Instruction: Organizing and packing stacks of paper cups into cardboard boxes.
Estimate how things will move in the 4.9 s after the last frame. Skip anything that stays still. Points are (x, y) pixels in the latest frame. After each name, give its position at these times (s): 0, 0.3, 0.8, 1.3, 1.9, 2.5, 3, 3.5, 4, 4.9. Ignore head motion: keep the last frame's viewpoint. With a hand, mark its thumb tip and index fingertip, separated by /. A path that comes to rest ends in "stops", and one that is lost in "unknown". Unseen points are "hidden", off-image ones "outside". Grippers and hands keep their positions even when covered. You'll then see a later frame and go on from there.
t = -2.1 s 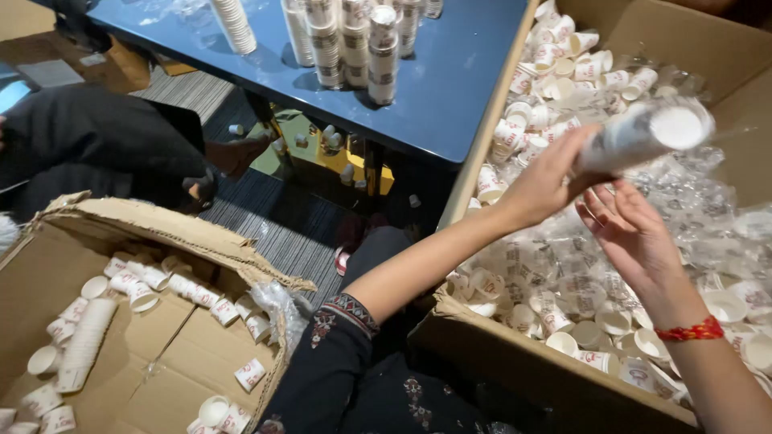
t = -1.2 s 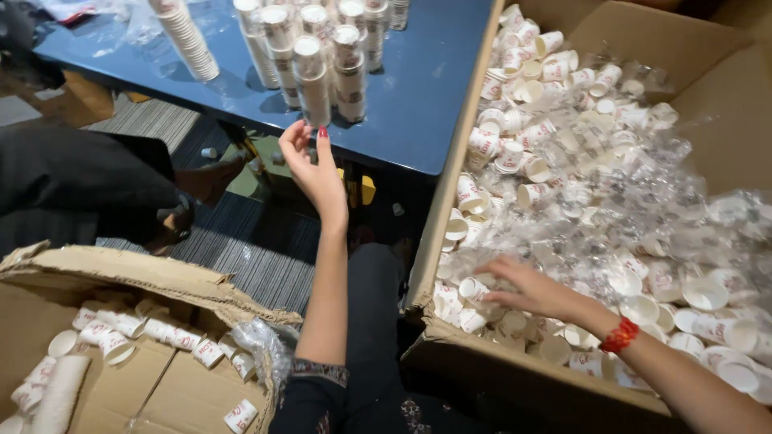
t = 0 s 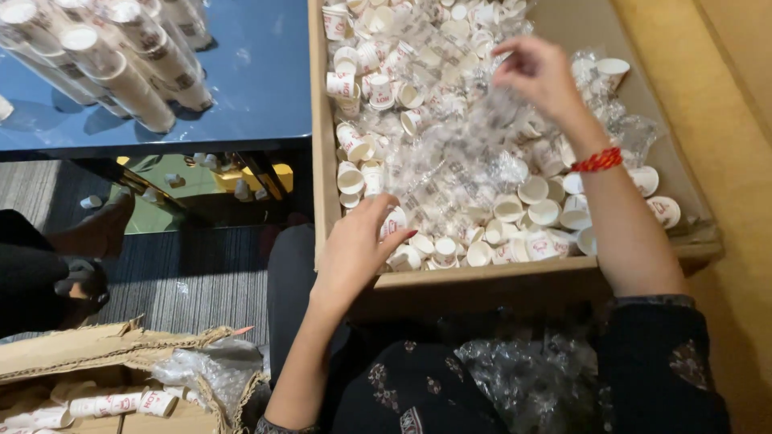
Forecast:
bunch of clear plastic wrappers: (489, 127) (489, 140) (458, 152) (553, 94) (519, 111) stops
left hand: (410, 229)/(392, 202) (415, 231)/(384, 204) (414, 238)/(385, 209) (410, 239)/(386, 217) (405, 249)/(394, 225) (409, 244)/(395, 197) (413, 242)/(391, 179) (406, 237)/(392, 197) (410, 242)/(384, 165) (413, 244)/(400, 187)

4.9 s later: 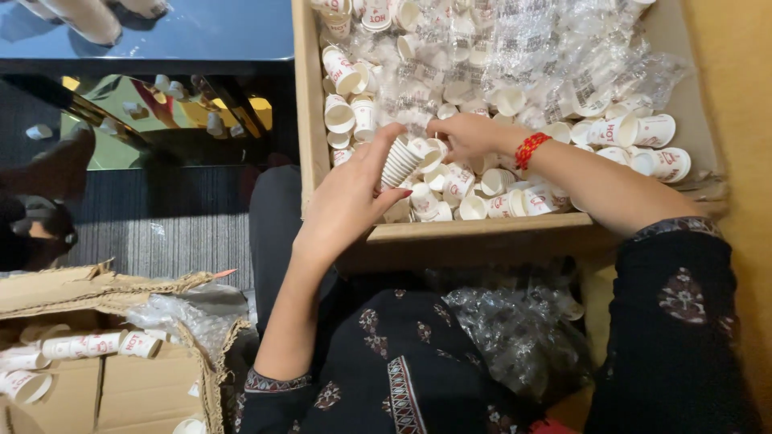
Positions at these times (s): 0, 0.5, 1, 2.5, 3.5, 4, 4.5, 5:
tall stack of paper cups: (398, 164) (374, 146) (375, 149) (382, 145) (385, 153) stops
left hand: (409, 190)/(397, 125) (388, 174)/(366, 112) (391, 174)/(365, 111) (392, 184)/(375, 95) (385, 189)/(381, 100) (378, 195)/(387, 105) stops
right hand: (444, 161)/(434, 138) (404, 180)/(389, 155) (417, 128)/(413, 99) (407, 135)/(387, 78) (444, 107)/(418, 71) (420, 137)/(392, 123) (430, 205)/(424, 170) (431, 162)/(404, 150)

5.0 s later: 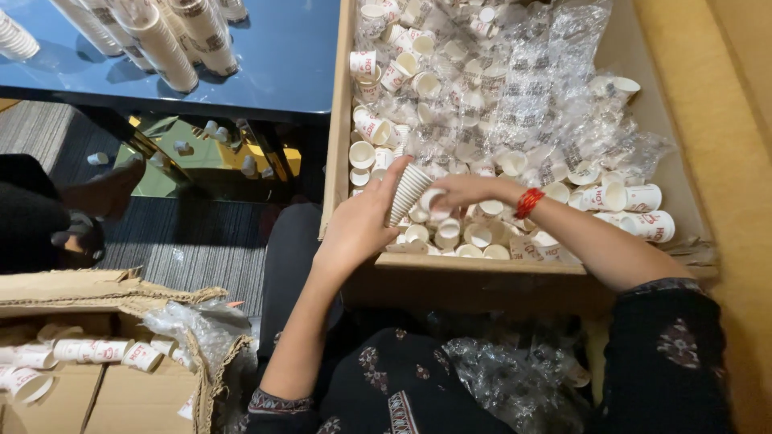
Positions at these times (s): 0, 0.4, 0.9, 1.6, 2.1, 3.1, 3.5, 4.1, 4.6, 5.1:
tall stack of paper cups: (407, 193) (407, 190) (412, 190) (332, 128) (242, 66) (261, 69) (261, 69) (258, 47) stops
clear plastic sleeve: hidden hidden hidden hidden hidden hidden hidden hidden (399, 94) (351, 133)
short stack of paper cups: (434, 201) (455, 148) (447, 156) hidden hidden hidden hidden hidden hidden hidden
white paper cup: hidden hidden hidden hidden hidden (370, 123) (249, 53) (250, 25) stops
left hand: (393, 228)/(402, 153) (381, 229)/(403, 155) (381, 225)/(412, 157) (306, 123)/(263, 102) (259, 55)/(224, 40) (322, 121)/(304, 99) (270, 60)/(246, 41) (273, 31)/outside (335, 122)/(329, 102) (289, 127)/(263, 80)
right hand: (440, 210)/(417, 198) (452, 151)/(444, 153) (446, 158)/(449, 159) (396, 129)/(369, 118) (308, 85)/(279, 70) (380, 117)/(385, 108) (382, 140)/(374, 113) (415, 206)/(410, 195) (401, 94)/(409, 57) (353, 69)/(355, 62)

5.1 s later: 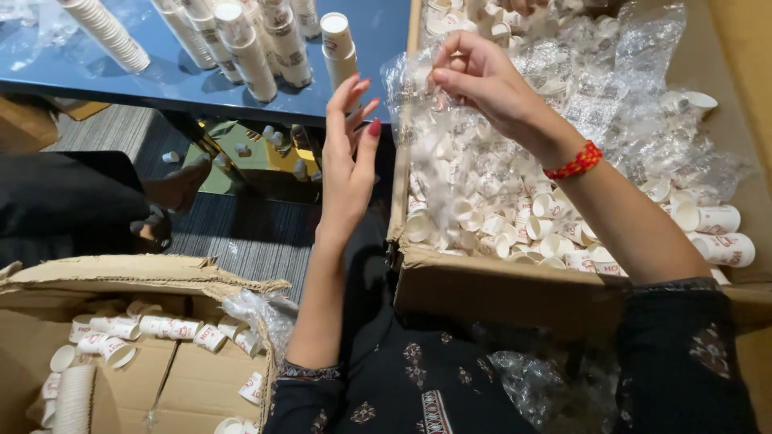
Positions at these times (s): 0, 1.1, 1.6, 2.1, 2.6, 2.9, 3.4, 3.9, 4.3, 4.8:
tall stack of paper cups: (340, 58) (340, 58) (340, 58) (340, 58) (335, 64) (398, 80) (550, 151) (484, 147) (505, 126) (476, 156)
clear plastic sleeve: (425, 133) (265, 120) (365, 94) outside (326, 43) (398, 81) (550, 149) (491, 136) (513, 116) (481, 149)
left hand: (377, 123)/(360, 80) (280, 91)/(278, 100) (327, 60)/(332, 65) (324, 63)/(324, 70) (329, 93)/(324, 80) (365, 38)/(360, 43) (523, 88)/(521, 69) (517, 95)/(497, 63) (530, 125)/(516, 77) (510, 133)/(512, 90)
right hand: (435, 74)/(437, 68) (329, 128)/(324, 124) (347, 55)/(340, 44) (358, 47)/(356, 51) (350, 87)/(352, 84) (402, 33)/(393, 48) (562, 97)/(522, 101) (527, 97)/(530, 94) (585, 68)/(585, 65) (509, 126)/(511, 122)

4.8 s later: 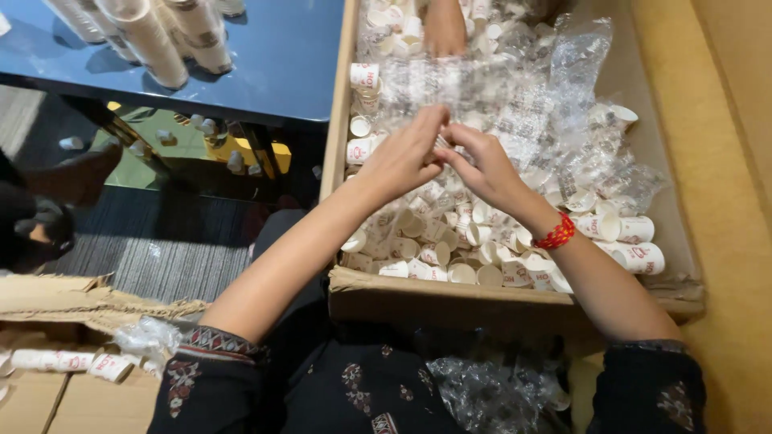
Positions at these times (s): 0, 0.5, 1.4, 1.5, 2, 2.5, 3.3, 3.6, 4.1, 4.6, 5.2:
wrapped stack of paper cups: (151, 42) (151, 42) (151, 42) (151, 42) (119, 32) (116, 2) outside hidden hidden hidden hidden
tall stack of paper cups: (404, 193) (465, 85) (170, 58) (165, 47) (157, 34) (157, 8) (176, 18) stops
clear plastic sleeve: (408, 187) (470, 82) (178, 57) (173, 47) (163, 36) (159, 9) (176, 18) stops
bunch of clear plastic wrappers: (537, 127) (537, 127) (537, 127) (537, 127) (537, 127) (537, 127) (537, 127) (537, 127) (480, 150) (558, 136) (514, 125)
left hand: (445, 158)/(444, 112) (444, 123)/(401, 67) (217, 89)/(169, 85) (214, 83)/(170, 81) (225, 65)/(106, 70) (222, 49)/(105, 39) (229, 68)/(156, 51) (296, 115)/(249, 88) (408, 241)/(409, 186) (408, 258)/(413, 210) (411, 260)/(417, 213)
right hand: (443, 150)/(445, 145) (497, 116)/(480, 109) (447, 134)/(434, 142) (444, 137)/(430, 144) (456, 131)/(440, 138) (459, 141)/(441, 147) (421, 166)/(408, 165) (407, 218)/(400, 206) (438, 177)/(437, 176) (550, 138)/(557, 120) (473, 151)/(470, 149)

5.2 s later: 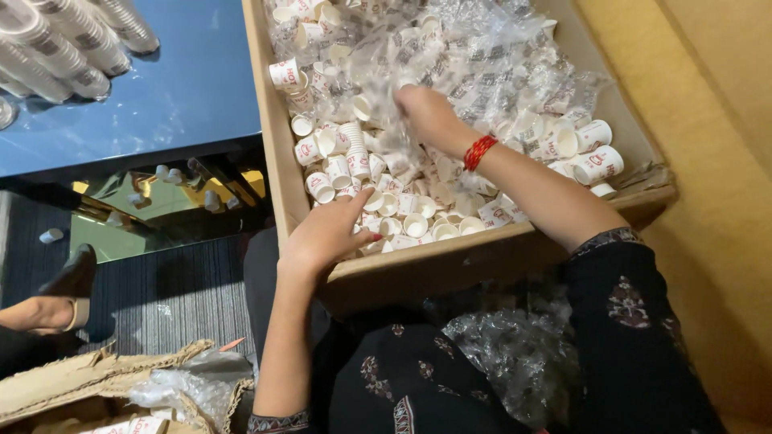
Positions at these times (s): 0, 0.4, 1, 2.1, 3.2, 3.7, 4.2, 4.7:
bunch of clear plastic wrappers: (434, 72) (509, 73) (447, 82) stops
left hand: (376, 236)/(369, 189) (375, 238)/(372, 191) (378, 242)/(372, 193) (377, 237)/(362, 175) (378, 245)/(376, 198) (384, 237)/(356, 181) (373, 234)/(362, 193) (354, 234)/(364, 193)
right hand: (412, 112)/(408, 111) (545, 33)/(562, 17) (538, 144)/(554, 121) (384, 156)/(386, 158) (417, 213)/(421, 219) (379, 189)/(368, 184) (406, 215)/(386, 190) (377, 210)/(349, 187)

